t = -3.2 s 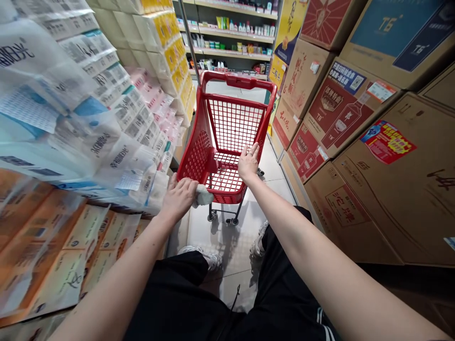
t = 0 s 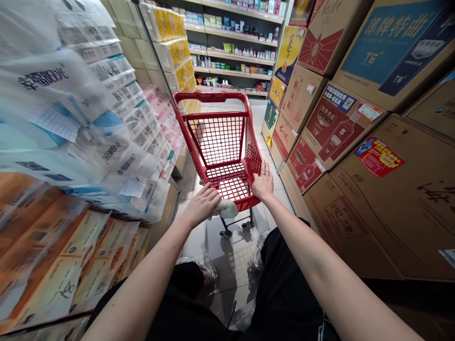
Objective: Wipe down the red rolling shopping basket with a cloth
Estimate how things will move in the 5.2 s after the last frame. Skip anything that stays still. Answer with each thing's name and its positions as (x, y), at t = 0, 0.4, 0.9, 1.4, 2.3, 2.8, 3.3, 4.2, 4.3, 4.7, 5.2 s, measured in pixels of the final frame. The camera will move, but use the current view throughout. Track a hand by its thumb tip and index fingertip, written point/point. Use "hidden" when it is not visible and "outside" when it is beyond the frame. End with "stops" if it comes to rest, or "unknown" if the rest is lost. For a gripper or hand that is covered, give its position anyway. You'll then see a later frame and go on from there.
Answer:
red rolling shopping basket: (223, 155) (225, 157) (226, 156) (226, 157) (228, 155) (227, 154) (228, 155) (231, 156) stops
pale grey cleaning cloth: (225, 208) (210, 191) (214, 190) (209, 182) (208, 174) (217, 191) (217, 182) (226, 189) stops
left hand: (224, 207)/(221, 203) (201, 187)/(200, 181) (220, 197)/(213, 197) (209, 187)/(200, 186) (208, 181)/(199, 174) (216, 201)/(203, 188) (214, 189)/(203, 175) (222, 197)/(214, 180) (220, 196)/(213, 180) (220, 194)/(211, 179) (224, 195)/(215, 180)
right hand: (256, 180)/(254, 176) (256, 181)/(255, 179) (259, 183)/(258, 182) (256, 183)/(254, 182) (256, 182)/(254, 182) (259, 181)/(256, 180) (260, 185)/(261, 170) (267, 185)/(263, 183) (266, 184)/(262, 183) (258, 183)/(255, 182) (262, 183)/(255, 183)

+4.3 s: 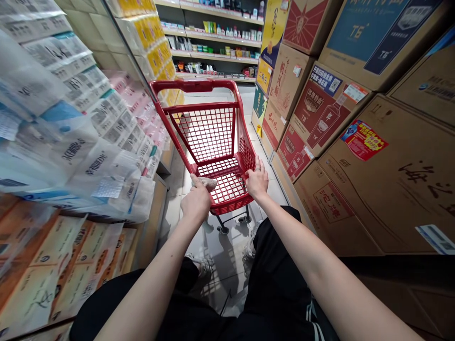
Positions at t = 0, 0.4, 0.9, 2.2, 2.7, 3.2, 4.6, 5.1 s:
red rolling shopping basket: (212, 149) (213, 147) (214, 147) (216, 145) (216, 144) (216, 143) (221, 145) (225, 148)
pale grey cleaning cloth: (207, 184) (206, 181) (208, 184) (214, 187) (217, 200) (213, 196) (218, 182) (223, 190)
left hand: (201, 192)/(193, 176) (200, 190)/(190, 174) (205, 190)/(194, 175) (219, 200)/(226, 194) (207, 182)/(203, 178) (206, 180)/(200, 180) (223, 190)/(232, 189) (226, 187)/(229, 187)
right hand: (251, 176)/(247, 175) (242, 175)/(240, 175) (247, 175)/(239, 176) (250, 173)/(245, 174) (245, 173)/(242, 175) (243, 175)/(243, 177) (257, 171)/(254, 173) (254, 175)/(256, 184)

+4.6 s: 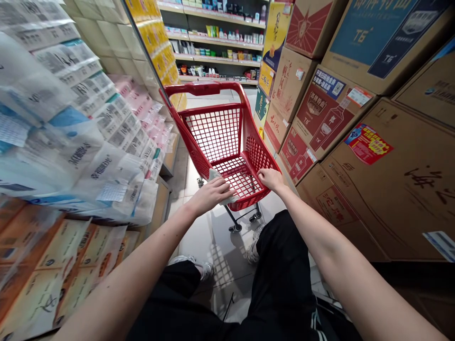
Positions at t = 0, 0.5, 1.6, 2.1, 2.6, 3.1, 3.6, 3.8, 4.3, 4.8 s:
red rolling shopping basket: (225, 149) (229, 152) (223, 155) (218, 156) stops
pale grey cleaning cloth: (222, 187) (227, 194) (235, 190) (220, 187) (217, 186) (192, 178) (230, 169) (227, 181) (229, 182) (205, 167)
left hand: (227, 195)/(236, 193) (231, 191)/(233, 191) (239, 185)/(240, 184) (221, 180)/(224, 179) (214, 178)/(217, 178) (199, 165)/(200, 164) (221, 173)/(220, 169) (223, 185)/(219, 184) (219, 181)/(225, 180) (196, 167)/(198, 166)
right hand: (260, 174)/(258, 177) (258, 179)/(260, 188) (268, 183)/(270, 175) (270, 181)/(261, 186) (272, 182)/(262, 185) (274, 183)/(267, 184) (273, 184)/(266, 186) (273, 184)/(266, 185) (275, 183)/(268, 185) (274, 179)/(268, 181)

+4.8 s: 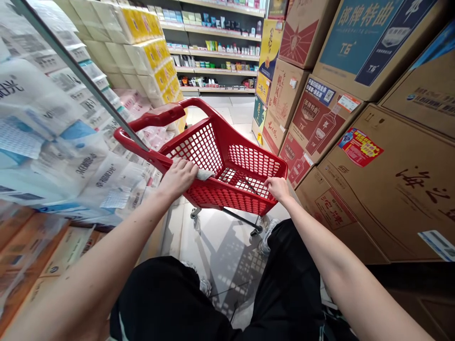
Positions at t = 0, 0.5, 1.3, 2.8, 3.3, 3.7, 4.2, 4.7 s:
pale grey cleaning cloth: (203, 174) (216, 179) (204, 175) (178, 186) (199, 180) (187, 164) (188, 171) (196, 171)
left hand: (195, 174)/(197, 173) (208, 178)/(208, 178) (195, 174)/(198, 174) (195, 189)/(197, 187) (205, 185)/(205, 185) (197, 179)/(198, 170) (176, 176)/(191, 167) (194, 173)/(190, 171)
right hand: (271, 184)/(265, 186) (233, 190)/(239, 193) (246, 188)/(250, 188) (241, 190)/(247, 191) (241, 189)/(247, 190) (245, 190)/(251, 191) (249, 187)/(255, 188) (245, 183)/(252, 185)

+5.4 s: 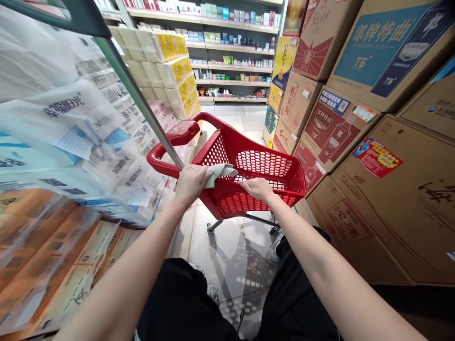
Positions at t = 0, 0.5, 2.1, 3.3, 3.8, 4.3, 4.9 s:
red rolling shopping basket: (235, 170) (235, 169) (250, 167) (250, 168) (249, 168) (250, 169) (247, 167)
pale grey cleaning cloth: (218, 172) (173, 152) (199, 160) (216, 170) (217, 170) (213, 173) (201, 169)
left hand: (211, 174)/(209, 177) (168, 150)/(164, 149) (202, 161)/(199, 156) (221, 175)/(210, 174) (226, 178)/(211, 172) (225, 182)/(218, 175) (206, 176)/(203, 173)
right hand: (240, 183)/(247, 190) (240, 182)/(247, 190) (251, 182)/(251, 179) (254, 180)/(259, 182) (255, 181)/(261, 183) (256, 180)/(258, 179) (235, 167)/(238, 180)

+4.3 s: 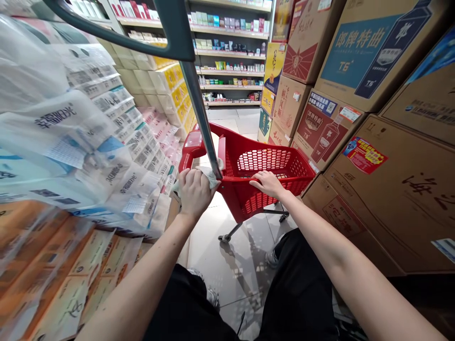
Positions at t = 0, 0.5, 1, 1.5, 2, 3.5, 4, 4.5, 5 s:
pale grey cleaning cloth: (206, 177) (194, 174) (195, 179) (202, 180) hidden (197, 176) (219, 175) (211, 165) (222, 175)
left hand: (218, 185)/(212, 179) (200, 180)/(197, 177) (197, 181)/(194, 184) (202, 180)/(202, 186) unknown
right hand: (249, 182)/(252, 180) (229, 170)/(232, 182) (231, 171)/(236, 184) (239, 174)/(244, 186) (246, 173)/(250, 185) (233, 167)/(237, 180) unknown

